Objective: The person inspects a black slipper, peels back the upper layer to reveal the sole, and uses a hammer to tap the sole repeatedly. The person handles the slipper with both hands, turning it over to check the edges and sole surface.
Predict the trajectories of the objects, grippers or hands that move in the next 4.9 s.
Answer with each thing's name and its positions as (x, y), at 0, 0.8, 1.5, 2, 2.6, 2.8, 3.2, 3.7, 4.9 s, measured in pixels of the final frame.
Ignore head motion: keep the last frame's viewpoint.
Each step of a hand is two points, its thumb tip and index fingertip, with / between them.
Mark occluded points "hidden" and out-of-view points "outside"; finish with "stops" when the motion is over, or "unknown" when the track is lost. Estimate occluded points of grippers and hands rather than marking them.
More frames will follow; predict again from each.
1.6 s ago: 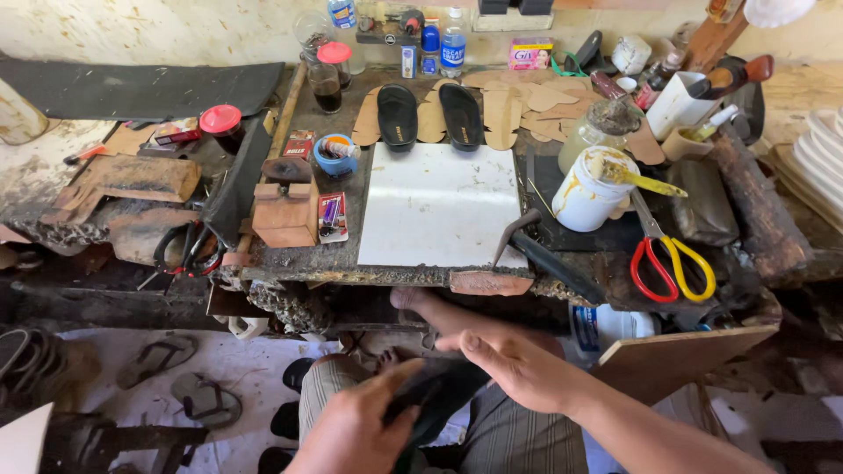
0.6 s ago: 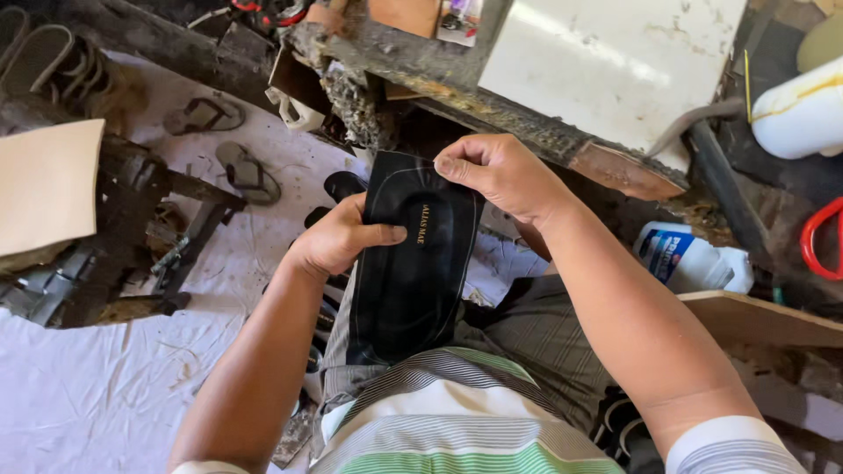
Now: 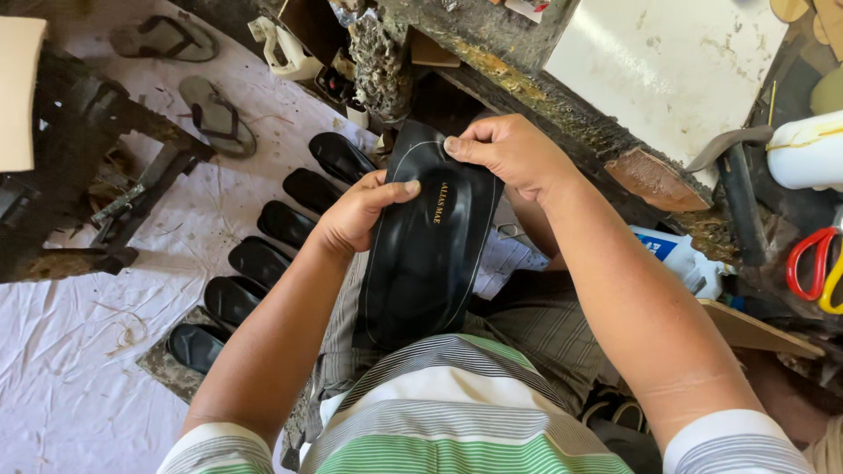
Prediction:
black slipper footbed with loose leather cover: (427, 237) (431, 241) (454, 285) (470, 296) (517, 305) (520, 309) (504, 308) (499, 309) (478, 301)
left hand: (422, 194)/(430, 189) (413, 185)/(438, 185) (472, 270)/(467, 256) (471, 288)/(471, 285) (526, 328)/(533, 296) (535, 338)/(542, 313) (504, 330)/(497, 320) (504, 333)/(491, 312) (466, 329)/(480, 292)
right hand: (439, 148)/(449, 152) (454, 159)/(459, 159) (473, 219)/(472, 215) (561, 248)/(524, 252) (549, 282)/(538, 291) (541, 278)/(533, 293) (529, 271)/(519, 287) (547, 282)/(520, 293) (500, 264)/(495, 273)

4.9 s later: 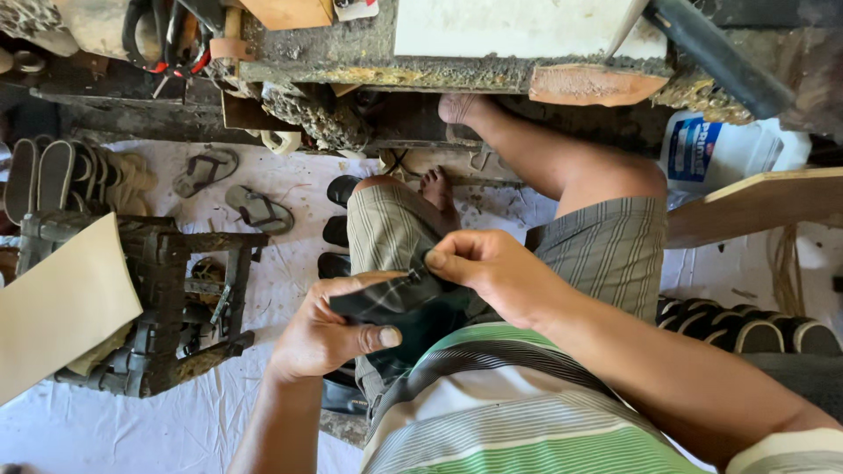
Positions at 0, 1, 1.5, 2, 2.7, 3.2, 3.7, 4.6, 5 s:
black slipper footbed with loose leather cover: (411, 308) (393, 291) (406, 284) (399, 248) (424, 272) (425, 262) (434, 256) (466, 242) (471, 267)
left hand: (403, 340)/(406, 301) (357, 307)/(356, 269) (384, 283)/(389, 253) (421, 269)/(406, 238) (435, 279)/(419, 239) (436, 272)/(423, 229) (443, 274)/(434, 229) (464, 255)/(466, 233) (477, 260)/(465, 238)
right hand: (426, 263)/(427, 273) (425, 276)/(417, 272) (417, 251)/(424, 262) (493, 180)/(454, 176) (470, 275)/(476, 278) (464, 282)/(464, 255) (475, 261)/(474, 221) (518, 176)/(491, 169) (482, 154)/(460, 177)

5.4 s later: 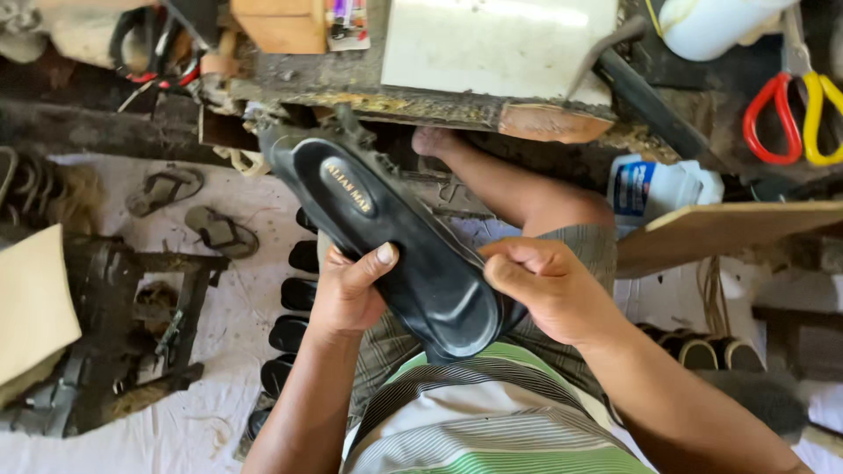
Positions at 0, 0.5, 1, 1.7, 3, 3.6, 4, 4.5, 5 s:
black slipper footbed with loose leather cover: (399, 244) (392, 254) (402, 258) (428, 273) (326, 158) (344, 149) (310, 134) (352, 155) (350, 148)
left hand: (397, 246)/(390, 217) (398, 265)/(389, 231) (412, 270)/(406, 230) (416, 296)/(415, 285) (366, 201)/(381, 185) (361, 188)/(387, 187) (348, 208)/(374, 184) (369, 177)/(397, 180) (369, 185)/(389, 183)
right hand: (485, 265)/(467, 268) (475, 302)/(479, 303) (460, 296)/(460, 294) (507, 287)/(457, 179) (454, 258)/(446, 247) (451, 245)/(454, 228) (455, 273)/(445, 258) (454, 265)/(464, 252) (449, 259)/(437, 241)

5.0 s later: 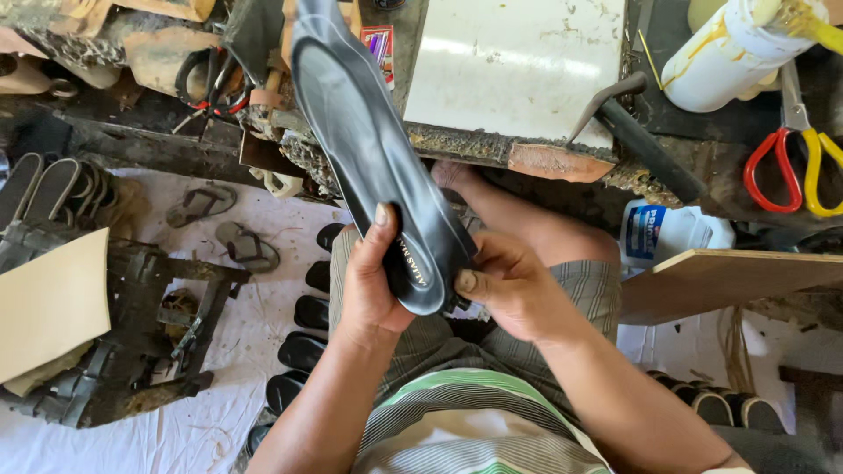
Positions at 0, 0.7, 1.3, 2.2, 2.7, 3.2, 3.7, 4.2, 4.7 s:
black slipper footbed with loose leather cover: (378, 171) (375, 170) (380, 179) (362, 217) (392, 217) (402, 223) (428, 255) (444, 277) (427, 253)
left hand: (392, 205)/(410, 205) (395, 216)/(407, 216) (405, 218)/(417, 220) (342, 197)/(378, 198) (378, 201)/(401, 204) (400, 222)/(398, 228) (427, 260)/(418, 247) (435, 246)/(430, 246) (418, 228)/(418, 231)
right hand: (459, 277)/(450, 260) (446, 276)/(447, 284) (452, 250)/(460, 255) (452, 323)/(453, 303) (442, 307)/(437, 254) (467, 259)/(463, 254) (479, 221)/(471, 237) (465, 237)/(458, 245) (457, 260)/(460, 274)

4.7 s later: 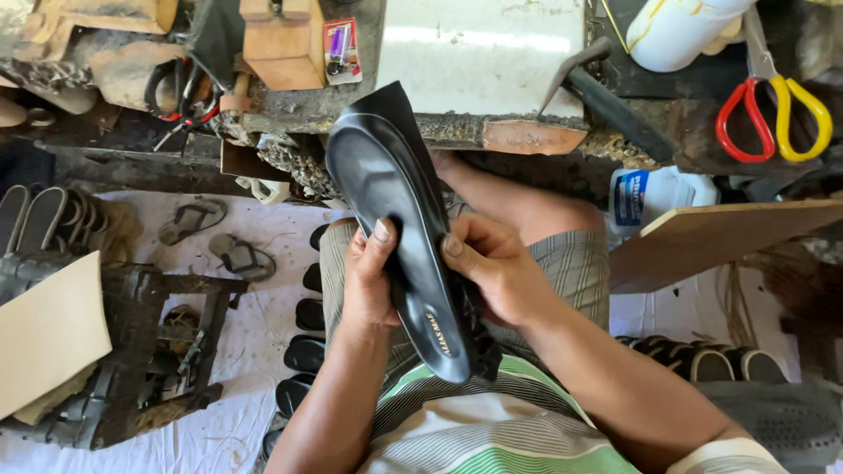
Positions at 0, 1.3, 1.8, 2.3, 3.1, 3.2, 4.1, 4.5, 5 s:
black slipper footbed with loose leather cover: (406, 240) (388, 227) (426, 289) (416, 309) (420, 326) (418, 328) (435, 317) (447, 332) (432, 330)
left hand: (395, 216)/(397, 219) (370, 207)/(379, 200) (402, 255)/(398, 233) (416, 270)/(403, 225) (419, 305)/(415, 229) (417, 302)/(415, 229) (403, 305)/(420, 230) (419, 335)/(433, 296) (400, 322)/(405, 328)
right hand: (435, 243)/(440, 256) (452, 278)/(444, 273) (475, 232)/(464, 236) (473, 281)/(425, 199) (496, 315)/(482, 266) (497, 334)/(469, 269) (501, 324)/(503, 317) (485, 326)/(485, 318) (429, 350)/(434, 329)

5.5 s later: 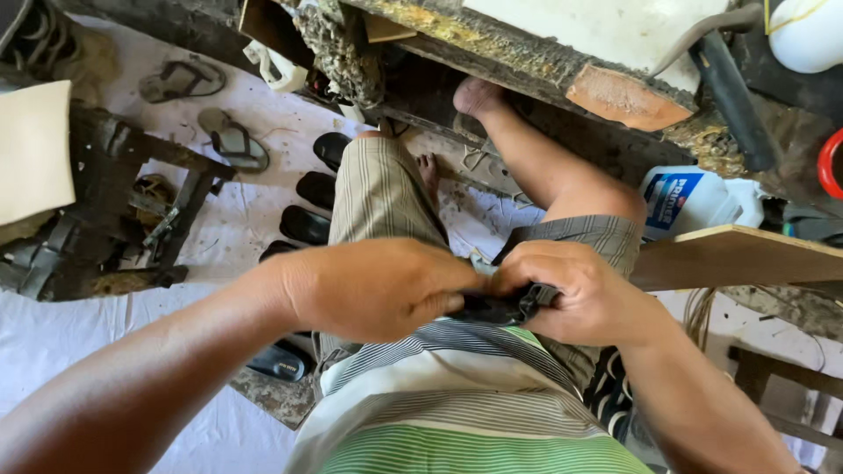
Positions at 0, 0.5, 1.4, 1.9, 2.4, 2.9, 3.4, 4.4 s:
black slipper footbed with loose leather cover: (490, 300) (516, 306) (532, 309) (554, 277) (567, 305) (575, 238) (507, 220) (555, 190)
left hand: (463, 298)/(475, 296) (470, 311)/(456, 324) (485, 314)/(491, 326) (502, 267)/(503, 278) (490, 299)/(492, 297) (498, 246)/(507, 132) (506, 216)/(488, 181) (460, 137)/(462, 147)
right hand: (502, 310)/(498, 295) (548, 320)/(535, 312) (567, 306)/(563, 307) (547, 316)/(516, 256) (575, 318)/(573, 307) (578, 262)/(595, 175) (577, 291)/(584, 245) (567, 241)/(578, 230)

